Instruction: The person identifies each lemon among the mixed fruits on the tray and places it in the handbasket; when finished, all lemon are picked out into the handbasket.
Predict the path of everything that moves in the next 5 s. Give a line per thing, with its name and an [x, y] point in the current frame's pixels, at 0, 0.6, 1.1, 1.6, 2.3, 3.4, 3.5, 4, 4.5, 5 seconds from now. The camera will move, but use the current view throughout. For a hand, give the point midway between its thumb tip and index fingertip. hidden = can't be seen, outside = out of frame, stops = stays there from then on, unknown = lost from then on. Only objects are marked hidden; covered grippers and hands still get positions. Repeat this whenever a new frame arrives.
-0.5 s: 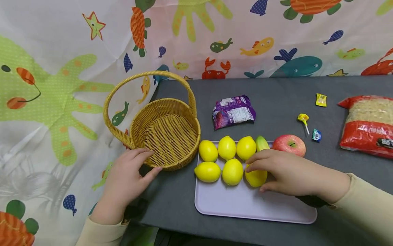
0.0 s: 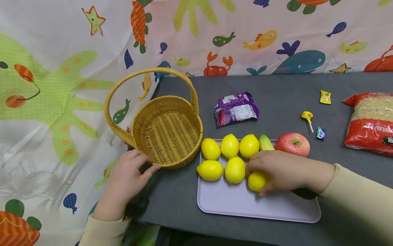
yellow lemon: [258, 180] [232, 163] [169, 137] [162, 155] [160, 156] [136, 159] stops
yellow lemon: [235, 170] [235, 170] [235, 170] [235, 170] [235, 170] [235, 170] [235, 170] [233, 172] [234, 174] [202, 147]
right hand: [253, 185] [226, 160] [167, 130] [161, 149] [162, 146] [242, 159] [240, 161] [233, 165] [234, 166] [203, 141]

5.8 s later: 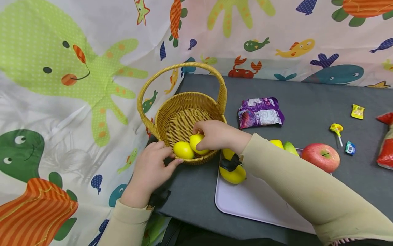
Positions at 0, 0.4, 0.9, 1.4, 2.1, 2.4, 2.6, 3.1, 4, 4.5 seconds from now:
yellow lemon: [233, 172] [233, 172] [233, 172] [233, 172] [233, 173] [229, 177] [228, 179] [228, 180] [190, 126] [190, 134]
right hand: [197, 141] [195, 146] [191, 143] [218, 131] [237, 166] [230, 170] [227, 174] [226, 174] [190, 121] [190, 130]

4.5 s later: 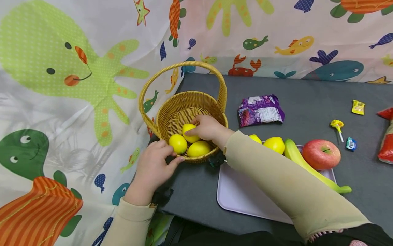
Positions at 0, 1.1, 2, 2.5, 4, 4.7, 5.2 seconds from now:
yellow lemon: [233, 147] [233, 147] [233, 147] [231, 150] [228, 153] [202, 124] [205, 130]
right hand: [191, 129] [218, 112] [234, 137] [232, 143] [227, 147] [202, 117] [200, 121]

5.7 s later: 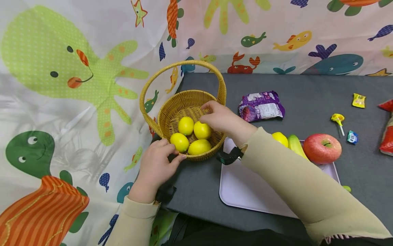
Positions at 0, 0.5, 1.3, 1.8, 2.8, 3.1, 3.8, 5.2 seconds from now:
yellow lemon: [257, 138] [257, 138] [249, 142] [236, 144] [235, 147] [227, 131] [189, 131] [194, 131]
right hand: [204, 114] [255, 111] [255, 120] [245, 125] [235, 138] [226, 124] [187, 125] [197, 115]

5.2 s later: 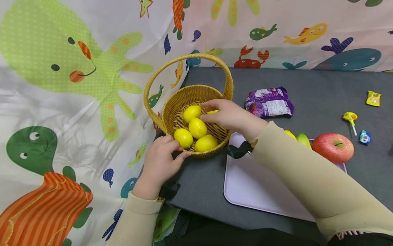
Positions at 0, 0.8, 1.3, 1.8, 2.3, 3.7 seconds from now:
yellow lemon: [289, 136] [289, 136] [282, 143] [259, 140] [243, 139] [217, 121]
right hand: [203, 112] [306, 114] [293, 121] [267, 128] [249, 132] [216, 115]

